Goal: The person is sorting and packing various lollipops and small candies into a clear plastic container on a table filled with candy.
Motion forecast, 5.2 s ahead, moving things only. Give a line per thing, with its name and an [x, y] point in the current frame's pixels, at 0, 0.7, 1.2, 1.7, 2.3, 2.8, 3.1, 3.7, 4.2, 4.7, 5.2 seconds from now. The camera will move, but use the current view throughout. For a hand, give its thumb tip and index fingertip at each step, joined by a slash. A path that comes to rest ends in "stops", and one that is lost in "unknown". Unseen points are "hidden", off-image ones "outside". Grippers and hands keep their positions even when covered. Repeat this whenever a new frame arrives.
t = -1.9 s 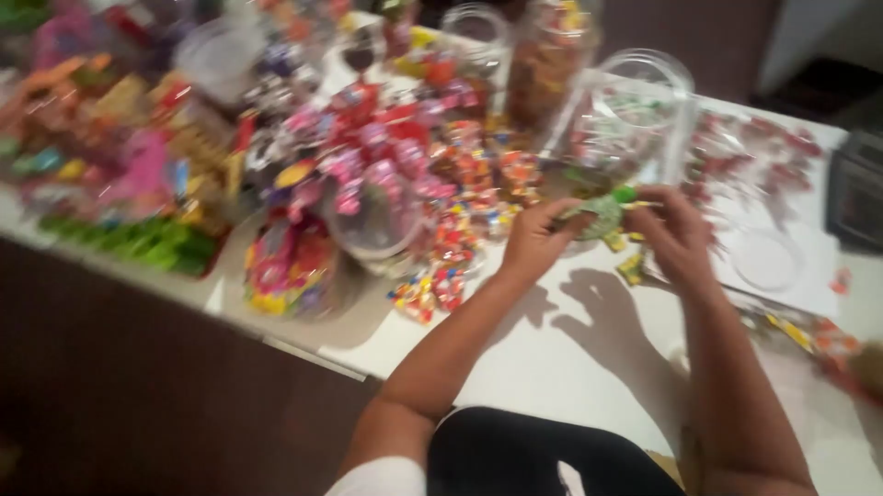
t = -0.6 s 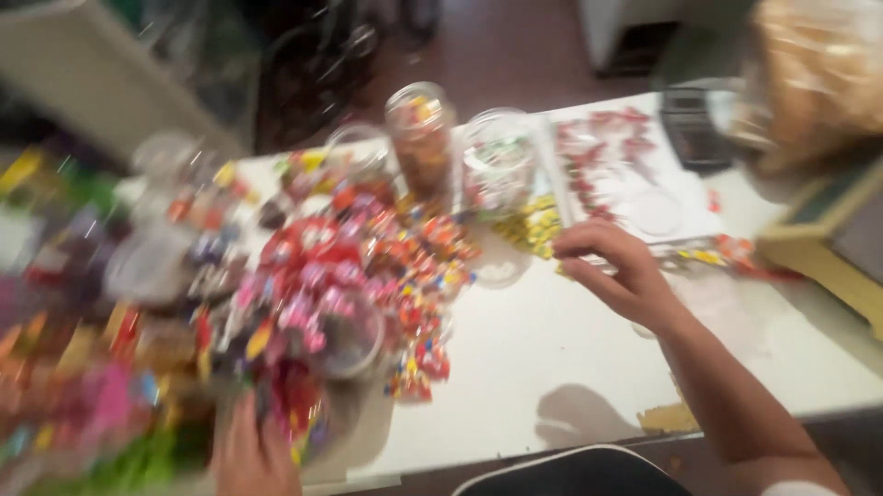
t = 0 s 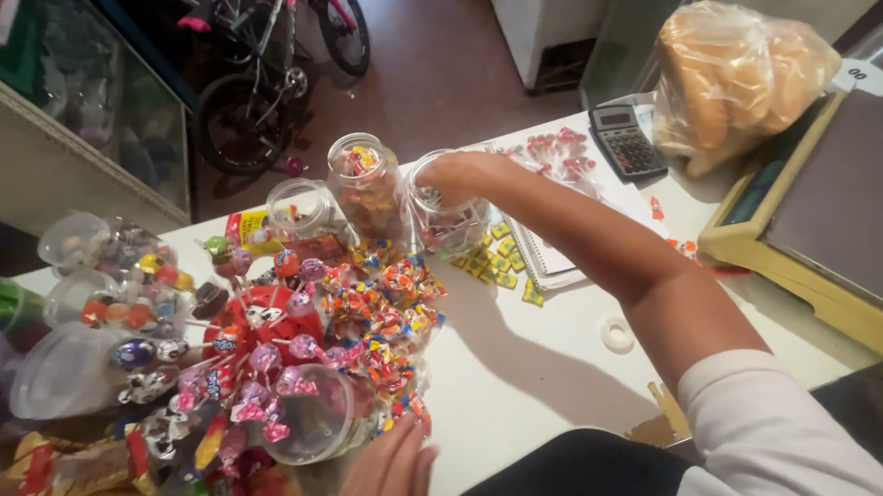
round green candy pouch: hidden hidden [443, 203] [434, 200] [427, 284] outside outside outside outside outside outside
left hand: [427, 452]/[414, 430] [434, 426]/[426, 417] [437, 436]/[429, 426] [427, 447]/[417, 436] [434, 453]/[407, 431] outside outside outside outside [395, 471]/[381, 470] [412, 449]/[402, 450]
right hand: [445, 195]/[426, 192] [446, 206]/[433, 208] [446, 187]/[440, 190] [445, 192]/[443, 201] [439, 265]/[440, 255] [434, 454]/[416, 422] [453, 449]/[434, 419] [461, 431]/[447, 403] [465, 427]/[452, 400] [446, 218]/[435, 193] [451, 250]/[469, 233]

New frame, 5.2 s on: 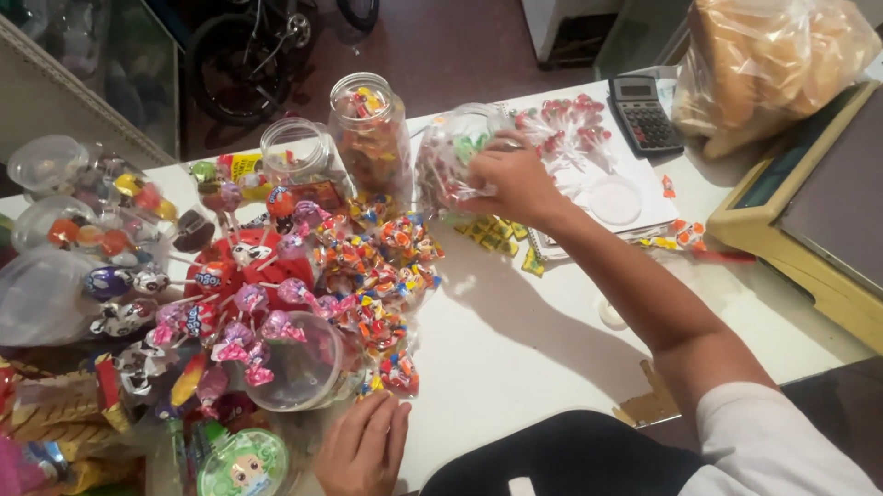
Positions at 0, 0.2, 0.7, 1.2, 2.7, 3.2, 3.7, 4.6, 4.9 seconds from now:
clear plastic jar with green label: [465, 161] [474, 193] [467, 293] [482, 270] [513, 238] [529, 264] [517, 233] [518, 212] [548, 187]
left hand: [406, 403]/[395, 403] [440, 396]/[401, 352] [506, 354]/[398, 284] [524, 321]/[430, 259] [547, 377]/[463, 250] [531, 367]/[454, 248] [518, 375]/[446, 250] [500, 299]/[446, 258] [489, 302]/[438, 266]
right hand: [460, 207]/[482, 191] [515, 215]/[528, 193] [530, 266]/[517, 262] [537, 268]/[523, 251] [549, 311]/[589, 192] [548, 327]/[575, 203] [565, 332]/[602, 202] [541, 281]/[580, 152] [561, 266]/[609, 145]

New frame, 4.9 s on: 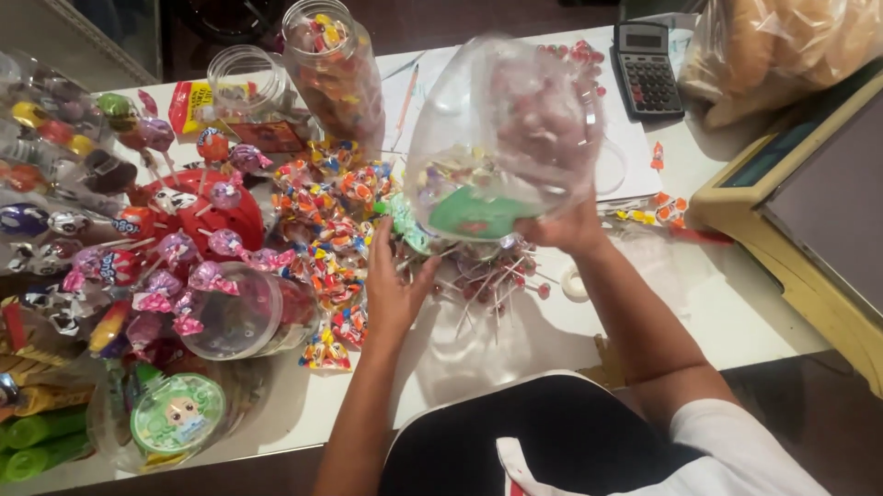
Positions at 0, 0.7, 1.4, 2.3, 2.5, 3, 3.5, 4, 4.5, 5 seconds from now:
clear plastic jar with green label: [499, 145] [542, 133] [536, 155] [384, 363] [403, 351] [412, 326] [415, 331] [416, 327] [420, 339] [423, 339]
small candy bottle with green cap: hidden hidden hidden [460, 194] [463, 196] [473, 250] [425, 286] [422, 285] [413, 301] [414, 304]
left hand: [437, 261]/[388, 220] [446, 275]/[404, 232] [485, 289]/[412, 214] [404, 412]/[353, 418] [425, 398]/[382, 390] [436, 368]/[369, 312] [431, 368]/[375, 314] [435, 373]/[364, 305] [433, 390]/[365, 316] [452, 402]/[366, 295]
right hand: [502, 232]/[569, 101] [531, 228]/[605, 96] [600, 170]/[538, 151] [448, 236]/[442, 203] [461, 234]/[446, 198] [456, 279]/[449, 236] [490, 221]/[481, 193] [476, 252]/[470, 232] [464, 305]/[438, 280] [457, 379]/[457, 346]

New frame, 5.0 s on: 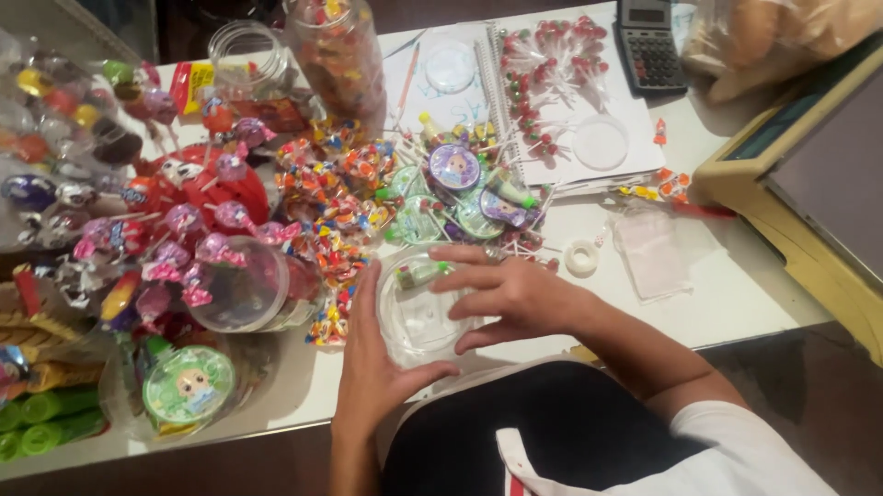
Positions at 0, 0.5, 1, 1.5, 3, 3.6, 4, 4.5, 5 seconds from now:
clear plastic jar with green label: [428, 310] [448, 303] [454, 286] [465, 243] [418, 269] [422, 277] [406, 292] [404, 338] [436, 322]
small candy bottle with green cap: [418, 276] [404, 275] [402, 257] [457, 228] hidden hidden hidden [470, 247] [470, 247]
small bunch of red and green lollipops: hidden hidden hidden hidden hidden [584, 214] [566, 196] [583, 207] [577, 218]
left hand: [457, 372]/[371, 269] [369, 315]/[387, 270] [382, 286]/[379, 238] [471, 294]/[421, 184] [331, 288]/[369, 228] [336, 293]/[371, 234] [334, 312]/[375, 248] [335, 344]/[374, 299] [373, 331]/[375, 296]
right hand: [463, 347]/[462, 315] [527, 338]/[517, 314] [555, 295]/[540, 274] [518, 252]/[508, 233] [586, 121]/[592, 113] [568, 243]/[554, 225] [587, 221]/[571, 205] [589, 226]/[595, 194] [490, 369]/[479, 326]

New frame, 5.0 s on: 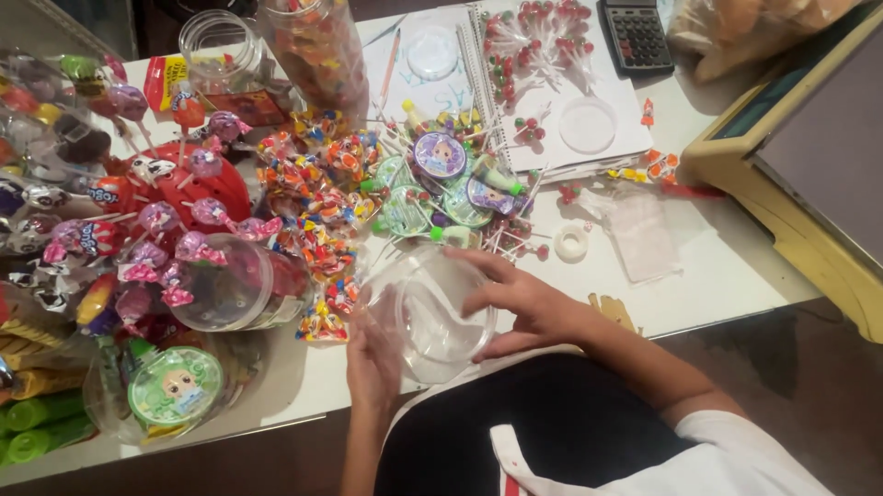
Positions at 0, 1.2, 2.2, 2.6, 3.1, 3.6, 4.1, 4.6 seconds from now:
clear plastic jar with green label: [425, 314] [412, 296] stops
small candy bottle with green cap: [455, 236] [474, 206] [483, 211] [483, 211] [483, 211] [483, 211] [474, 205] [449, 244]
round purple candy pouch: [440, 154] [440, 154] [437, 176] [398, 303] [396, 289] [406, 284] [405, 287] [401, 289]
left hand: [363, 325]/[365, 290] [451, 348]/[371, 284] stops
right hand: [479, 358]/[467, 316] [468, 230]/[466, 186] [465, 162]/[450, 159] [414, 291]/[403, 292] [410, 244]/[386, 236] [468, 184]/[477, 182] [472, 206]/[477, 180] [400, 297]/[412, 290]

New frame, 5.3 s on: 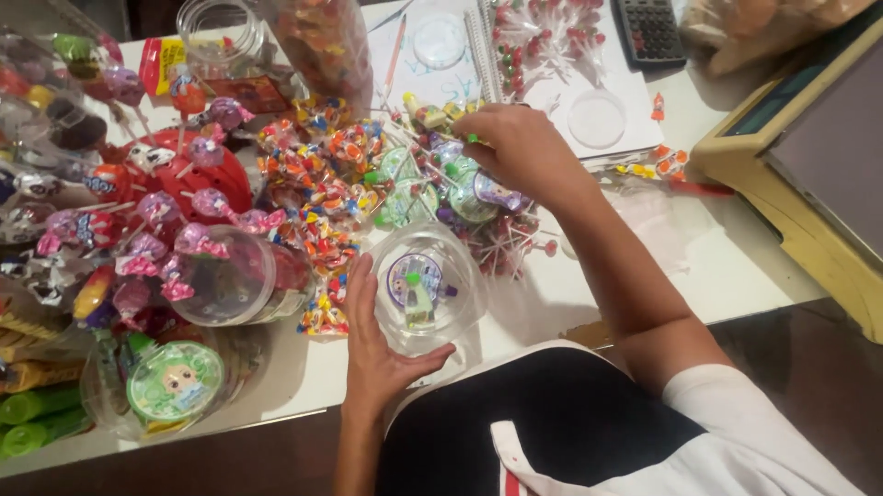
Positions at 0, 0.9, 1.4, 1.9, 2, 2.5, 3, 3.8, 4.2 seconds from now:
clear plastic jar with green label: [425, 289] [422, 291] [422, 291] [426, 286] [426, 285] [424, 287] [427, 267] [424, 266] [428, 255]
small candy bottle with green cap: [417, 300] [415, 300] [411, 300] [417, 296] [417, 295] [411, 299] [412, 276] hidden hidden
small candy bottle with green cap: hidden [462, 219] [435, 297] [449, 297] [449, 296] [445, 299] [449, 277] hidden hidden
round purple candy pouch: [414, 280] [412, 280] [405, 282] [414, 275] [414, 274] [411, 278] [413, 261] [416, 251] [418, 245]
round green candy pouch: [468, 197] [468, 197] [468, 197] [468, 197] [468, 197] [472, 181] [455, 174] [415, 275] [415, 270]
left hand: [454, 346]/[372, 273] [455, 342]/[369, 270] [455, 344]/[368, 270] [452, 345]/[373, 273] [452, 345]/[374, 272] [454, 346]/[375, 274] [456, 320]/[375, 239] stops
right hand: [464, 153]/[447, 141] [452, 242]/[448, 199] [414, 265]/[406, 259] [466, 205]/[461, 153] [457, 195]/[456, 160] [464, 167]/[473, 159] [481, 153]/[503, 131] [398, 239]/[383, 209] [499, 164]/[495, 140]

